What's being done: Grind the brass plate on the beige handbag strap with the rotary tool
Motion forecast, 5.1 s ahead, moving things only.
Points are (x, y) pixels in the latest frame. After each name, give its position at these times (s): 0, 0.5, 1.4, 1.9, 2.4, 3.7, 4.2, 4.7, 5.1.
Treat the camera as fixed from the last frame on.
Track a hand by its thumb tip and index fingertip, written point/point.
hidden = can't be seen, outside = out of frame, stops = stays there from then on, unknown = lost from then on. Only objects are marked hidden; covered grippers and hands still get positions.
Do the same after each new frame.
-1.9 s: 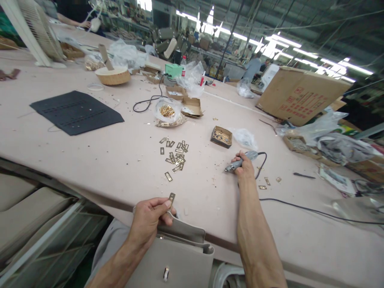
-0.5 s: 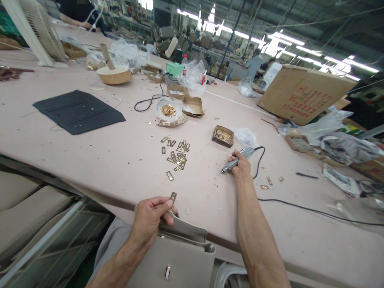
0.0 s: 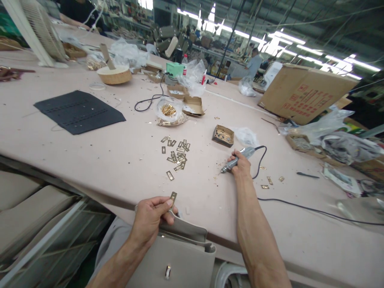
grey corded rotary tool: (238, 160) (239, 160) (240, 160) (240, 159) (244, 160) (240, 160) (240, 158) (208, 162) (202, 166)
right hand: (234, 150)/(238, 153) (235, 149)/(239, 153) (235, 149)/(239, 153) (235, 149)/(239, 153) (240, 150)/(243, 153) (235, 150)/(239, 153) (236, 147)/(240, 150) (206, 153)/(209, 156) (198, 155)/(202, 158)

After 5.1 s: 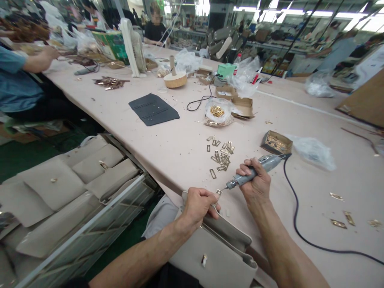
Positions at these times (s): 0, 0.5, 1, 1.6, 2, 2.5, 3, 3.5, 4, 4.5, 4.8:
grey corded rotary tool: (254, 172) (253, 173) (252, 173) (252, 173) (252, 173) (257, 172) (260, 171) (261, 171) (260, 172) (268, 172) (267, 172)
right hand: (252, 160)/(254, 164) (250, 160)/(252, 164) (251, 160)/(252, 164) (250, 161)/(251, 164) (249, 161)/(251, 164) (254, 160)/(256, 164) (254, 163)/(255, 166) (252, 164)/(252, 167) (243, 168)/(246, 170) (258, 167)/(259, 167) (255, 166)/(254, 168)

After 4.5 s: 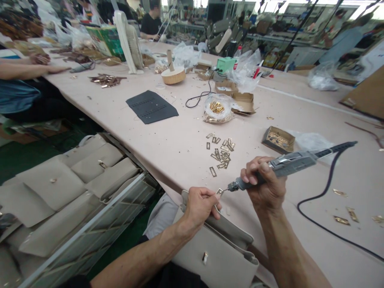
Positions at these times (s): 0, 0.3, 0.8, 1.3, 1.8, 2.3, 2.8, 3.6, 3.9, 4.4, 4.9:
grey corded rotary tool: (271, 170) (270, 170) (270, 170) (269, 170) (269, 169) (270, 170) (270, 169) (266, 170) stops
right hand: (261, 165)/(261, 165) (257, 164)/(256, 166) stops

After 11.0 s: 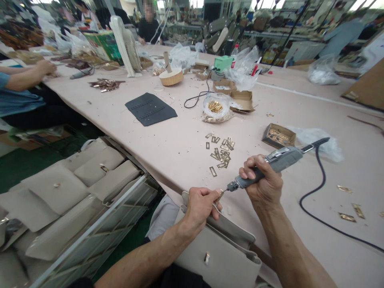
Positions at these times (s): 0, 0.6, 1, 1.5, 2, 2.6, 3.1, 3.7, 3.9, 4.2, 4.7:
grey corded rotary tool: (266, 167) (265, 167) (266, 167) (266, 168) (268, 168) (270, 171) (270, 175) (336, 174) (329, 170) (331, 169) (301, 170)
left hand: (222, 189)/(220, 202) (221, 191)/(220, 202) (222, 191)/(220, 203) (221, 191)/(220, 203) (222, 191)/(221, 203) (221, 192)/(221, 203) (224, 196)/(222, 203) (224, 203)/(223, 202) stops
right hand: (258, 159)/(257, 164) (257, 159)/(258, 162) (257, 159)/(257, 163) (258, 159)/(258, 163) (257, 160)/(256, 165) (249, 166)/(251, 169) (241, 172)/(246, 174) (336, 161)/(327, 169) (333, 156)/(331, 165) (346, 153)/(338, 158) (305, 157)/(308, 161)

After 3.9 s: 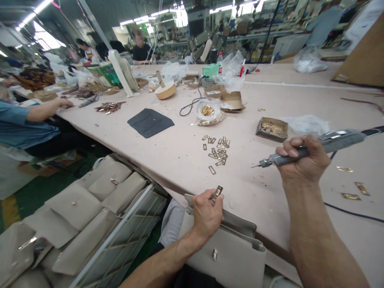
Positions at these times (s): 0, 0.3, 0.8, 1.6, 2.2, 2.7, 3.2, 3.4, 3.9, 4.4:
grey corded rotary tool: (307, 150) (315, 149) (295, 155) (277, 157) (275, 157) (276, 156) (279, 153) (273, 153) (246, 159) (245, 159)
right hand: (306, 136)/(309, 145) (323, 132)/(320, 138) (295, 142)/(299, 146) (274, 145)/(278, 149) (273, 145)/(277, 148) (273, 143)/(277, 148) (275, 140)/(280, 144) (269, 140)/(274, 143) (235, 150)/(240, 152) (233, 150)/(239, 152)

